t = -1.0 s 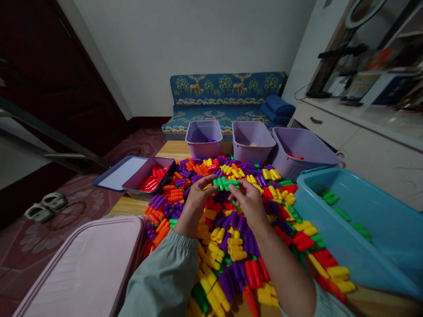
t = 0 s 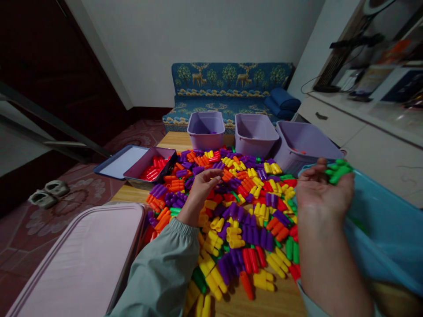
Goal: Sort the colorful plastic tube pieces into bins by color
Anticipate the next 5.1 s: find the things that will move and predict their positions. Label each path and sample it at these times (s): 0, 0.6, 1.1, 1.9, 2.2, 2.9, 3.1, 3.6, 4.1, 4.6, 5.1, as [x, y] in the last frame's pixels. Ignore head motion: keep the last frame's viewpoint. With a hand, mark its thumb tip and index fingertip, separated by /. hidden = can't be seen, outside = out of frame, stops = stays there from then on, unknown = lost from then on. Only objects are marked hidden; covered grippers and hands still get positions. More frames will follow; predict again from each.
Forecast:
bunch of purple tube pieces: hidden hidden [231, 198] [234, 176] [220, 173] [214, 172] [221, 176] [213, 173] [216, 171] [215, 177] [215, 176]
left hand: [224, 178]/[223, 173] [218, 190]/[223, 186] [214, 193]/[224, 186] [214, 177]/[213, 167] [218, 170]/[217, 168] [207, 167]/[213, 167] [214, 166]/[222, 170] [213, 169]/[212, 169] [216, 171]/[215, 167] [221, 174]/[222, 174] [223, 188]/[231, 176]
right hand: [350, 171]/[330, 166] [250, 182]/[254, 183] [230, 203]/[231, 198] [232, 180]/[232, 172] [231, 184]/[223, 175] [232, 186]/[231, 180] [230, 181]/[226, 172] [222, 215]/[223, 198] [226, 201]/[221, 191] [235, 180]/[235, 178] [233, 203]/[232, 192]

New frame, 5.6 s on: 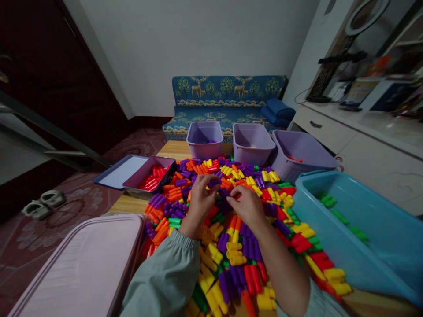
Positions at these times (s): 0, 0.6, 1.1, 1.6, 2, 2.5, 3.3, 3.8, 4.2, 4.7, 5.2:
bunch of purple tube pieces: [213, 185] [210, 182] [218, 188] [223, 188] [222, 189] [209, 185] [223, 188] [218, 186] [208, 184] [203, 139] [204, 138]
left hand: [218, 186]/[220, 181] [216, 178]/[213, 178] [216, 184]/[219, 184] [227, 184]/[226, 190] [226, 186]/[226, 183] [206, 180]/[204, 176] [221, 194]/[223, 179] [215, 175]/[223, 181] [209, 176]/[206, 170] [201, 134]/[200, 132] [201, 125]/[201, 125]
right hand: [230, 197]/[231, 197] [229, 207]/[214, 201] [230, 184]/[234, 183] [228, 187]/[232, 187] [228, 187]/[226, 186] [231, 188]/[232, 186] [230, 190]/[230, 189] [229, 185]/[229, 183] [229, 188]/[230, 189] [227, 191]/[228, 190] [225, 193]/[228, 192]

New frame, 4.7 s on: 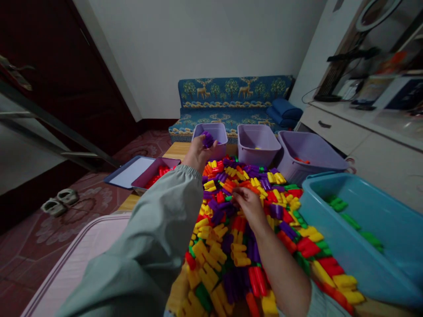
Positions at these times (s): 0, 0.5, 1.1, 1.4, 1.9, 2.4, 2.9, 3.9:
bunch of purple tube pieces: hidden hidden hidden hidden [223, 204] [219, 192] [220, 190] [212, 190]
left hand: [205, 136]/[204, 133] [206, 127]/[205, 126] [222, 159]/[224, 155] [205, 209]/[217, 200] [213, 202]/[222, 192] [226, 200]/[226, 185] [225, 191]/[224, 182] [225, 194]/[220, 186]
right hand: [231, 191]/[232, 191] [229, 193]/[232, 193] [230, 196]/[230, 193] [234, 211]/[224, 202] [234, 209]/[225, 196] [227, 194]/[230, 186] [233, 188]/[237, 180] [225, 197]/[229, 198]

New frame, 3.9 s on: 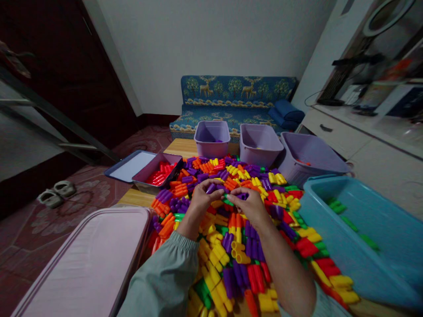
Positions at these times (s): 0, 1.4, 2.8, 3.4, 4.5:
bunch of purple tube pieces: [213, 188] [218, 195] [218, 188] [216, 187] [218, 174]
left hand: [228, 192]/[222, 184] [218, 182]/[224, 180] [216, 182]/[220, 177] [216, 183]/[218, 178] [215, 170]/[218, 170]
right hand: [227, 195]/[230, 196] [254, 176]/[239, 166] [237, 180]/[238, 176] [227, 186]/[224, 178] [231, 189]/[229, 183]

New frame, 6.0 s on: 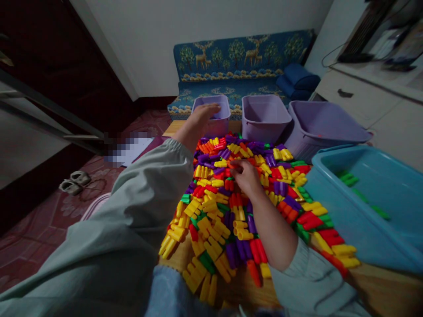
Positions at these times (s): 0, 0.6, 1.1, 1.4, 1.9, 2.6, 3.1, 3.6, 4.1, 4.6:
bunch of yellow tube pieces: hidden hidden hidden hidden hidden [240, 166] [240, 170] [238, 165] [235, 165] [229, 171]
left hand: [221, 114]/[223, 109] [198, 223]/[223, 192] [223, 166]/[225, 156] [227, 164]/[227, 154] [227, 175]/[228, 166] [220, 169]/[224, 156] [222, 174]/[224, 162] [216, 170]/[221, 166] [214, 179]/[217, 176] [217, 194]/[219, 176]
right hand: [232, 170]/[230, 165] [225, 174]/[222, 169] [232, 173]/[226, 167] [251, 164]/[246, 159] [254, 167]/[251, 159] [242, 170]/[239, 160] [244, 175]/[235, 168] [240, 172]/[236, 160] [242, 168]/[237, 158] [234, 175]/[230, 166]

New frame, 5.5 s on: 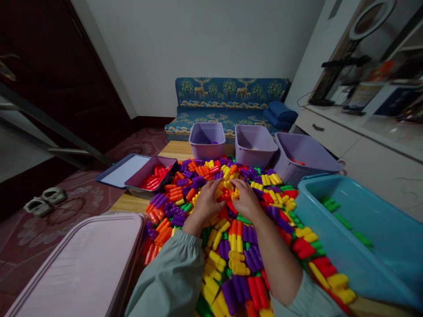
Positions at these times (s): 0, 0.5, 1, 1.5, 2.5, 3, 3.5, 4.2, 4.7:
bunch of yellow tube pieces: [227, 186] [227, 184] [227, 179] [225, 178] [228, 178] [236, 182] [233, 181] [230, 182] [242, 176]
left hand: [224, 200]/[224, 179] [225, 198]/[226, 180] [221, 185]/[219, 173] [220, 184]/[216, 173] [224, 182]/[219, 179] [219, 209]/[223, 200] [230, 193]/[230, 178] [223, 193]/[227, 181] [237, 204]/[229, 188]
right hand: [237, 200]/[229, 180] [230, 198]/[226, 179] [230, 188]/[230, 172] [230, 185]/[231, 175] [231, 181]/[233, 178] [239, 181]/[242, 181] [235, 181]/[238, 182] [227, 186]/[228, 185] [245, 172]/[247, 173]

